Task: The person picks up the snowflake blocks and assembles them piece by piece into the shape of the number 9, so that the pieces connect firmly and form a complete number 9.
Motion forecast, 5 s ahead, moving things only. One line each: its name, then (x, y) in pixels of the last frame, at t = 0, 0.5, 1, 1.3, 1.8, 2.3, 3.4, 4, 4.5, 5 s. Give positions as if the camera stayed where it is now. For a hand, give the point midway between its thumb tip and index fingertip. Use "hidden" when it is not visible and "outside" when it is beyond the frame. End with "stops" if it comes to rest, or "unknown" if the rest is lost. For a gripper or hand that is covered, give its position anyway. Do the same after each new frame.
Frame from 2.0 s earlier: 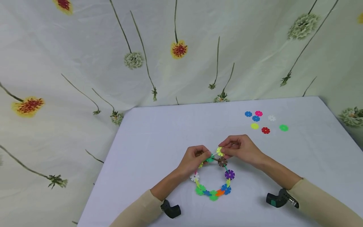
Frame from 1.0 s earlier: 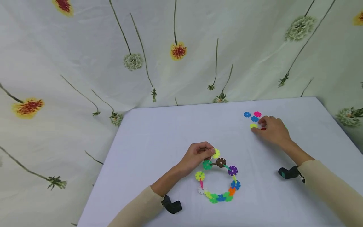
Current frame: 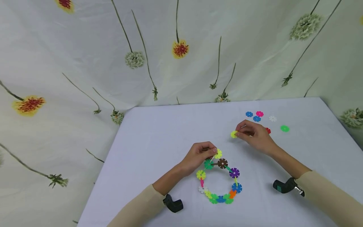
yellow snowflake block: (234, 134) (224, 148) (222, 152) stops
red snowflake block: (268, 131) (268, 131) (268, 131) (268, 131) (268, 131) (266, 130) (236, 141) (228, 145) (225, 147) (224, 149)
right hand: (228, 133) (219, 146) (217, 151) (216, 154) (227, 142) (258, 129) (228, 139) (220, 142) (218, 144) (216, 146)

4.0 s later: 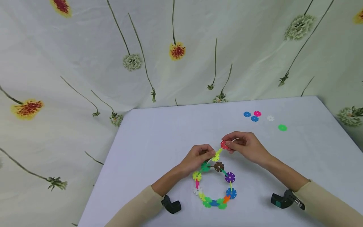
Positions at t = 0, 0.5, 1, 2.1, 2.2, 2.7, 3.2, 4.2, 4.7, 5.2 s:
red snowflake block: (225, 145) (223, 147) (222, 149) (220, 150) (220, 150) (220, 149) (221, 149) (220, 153) stops
blue snowflake block: (255, 119) (255, 119) (255, 119) (255, 119) (255, 118) (254, 118) (232, 137) (223, 148) (224, 147) (222, 146)
right hand: (218, 142) (216, 145) (214, 146) (247, 119) (247, 118) (247, 118) (226, 135) (219, 148) (223, 140) (266, 116)

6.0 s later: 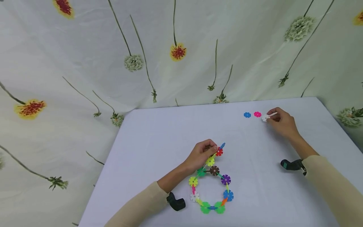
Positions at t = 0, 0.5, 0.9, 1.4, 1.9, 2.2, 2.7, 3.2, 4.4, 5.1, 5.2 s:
blue snowflake block: (223, 145) (223, 146) (223, 146) (223, 148) (224, 148) (221, 149) (220, 147) (220, 148) (216, 147) stops
white snowflake block: (265, 118) (236, 133) (227, 140) (226, 144) (226, 143) (224, 144) (225, 142) (224, 142) (220, 142) stops
blue snowflake block: (247, 115) (247, 115) (247, 115) (247, 115) (247, 115) (247, 115) (247, 115) (247, 114) (228, 144) (223, 145) (223, 146)
left hand: (210, 149) (211, 149) (211, 149) (211, 150) (213, 149) (213, 146) (215, 142) (215, 142) (211, 141) stops
right hand: (260, 116) (231, 131) (221, 138) (220, 141) (220, 142) (218, 141) (235, 123) (241, 114) (224, 144) (219, 148) (218, 148)

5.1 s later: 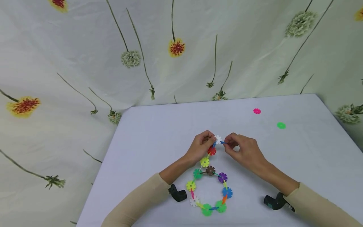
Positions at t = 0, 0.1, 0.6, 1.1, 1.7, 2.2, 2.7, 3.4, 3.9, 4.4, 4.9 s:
green snowflake block: (281, 125) (281, 125) (281, 125) (282, 125) (269, 126) (226, 139) (224, 136) (224, 137) (225, 139) (229, 138) (229, 138)
right hand: (218, 145) (217, 145) (223, 141) (274, 124) (259, 124) (214, 145) (216, 143) (218, 142) (218, 145) (221, 139) (222, 137)

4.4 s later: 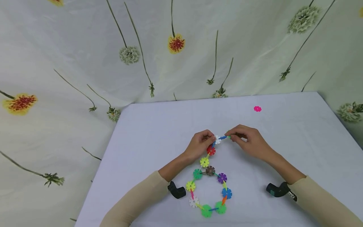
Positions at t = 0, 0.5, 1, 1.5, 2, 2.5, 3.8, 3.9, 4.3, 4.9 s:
yellow snowflake block: (208, 156) (207, 157) (208, 158) (208, 156) (208, 157) (208, 157) (206, 157) (206, 157) (208, 157) (215, 160)
red snowflake block: (211, 151) (211, 152) (211, 152) (211, 151) (212, 151) (212, 152) (209, 152) (210, 152) (212, 152) (218, 154)
blue snowflake block: (214, 145) (213, 145) (214, 146) (214, 145) (215, 146) (215, 146) (212, 146) (212, 147) (215, 147) (221, 148)
green snowflake block: (229, 137) (229, 137) (228, 138) (229, 136) (229, 137) (229, 137) (227, 139) (227, 138) (230, 139) (236, 138)
pink snowflake block: (258, 109) (258, 109) (258, 109) (258, 109) (257, 108) (255, 114) (233, 137) (233, 136) (236, 137) hidden
left hand: (208, 139) (208, 139) (210, 140) (209, 139) (209, 139) (209, 140) (207, 140) (207, 140) (209, 140) (205, 157)
right hand: (221, 137) (222, 135) (220, 137) (236, 121) (250, 109) (248, 111) (226, 137) (226, 138) (224, 136) (215, 143)

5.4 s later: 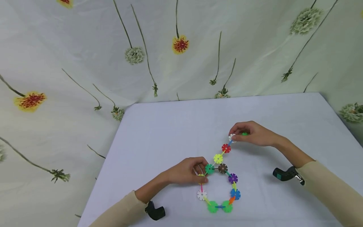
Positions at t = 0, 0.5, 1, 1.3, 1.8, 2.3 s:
multicolored snowflake block ring assembly: (220, 178) (214, 155) (215, 151) (216, 147) (217, 129) (219, 125)
yellow snowflake block: (222, 153) (226, 142) (234, 143) (235, 139) (238, 129) (232, 134)
red snowflake block: (226, 148) (232, 142) (240, 145) (241, 142) (243, 132) (233, 139)
blue snowflake block: (230, 143) (239, 141) (247, 146) (249, 143) (249, 136) (234, 146)
white snowflake block: (231, 137) (245, 140) (247, 140) (249, 139) (253, 139) (235, 153)
blue snowflake block: hidden hidden (253, 153) (255, 151) (251, 146) (231, 159)
green snowflake block: (244, 134) (254, 149) (253, 159) (256, 156) (250, 153) (227, 164)
pink snowflake block: hidden (259, 152) (257, 164) (260, 162) (251, 158) (223, 170)
left hand: (201, 174) (198, 145) (205, 138) (204, 132) (185, 118) (194, 124)
right hand: (224, 137) (234, 139) (222, 138) (215, 134) (220, 119) (222, 118)

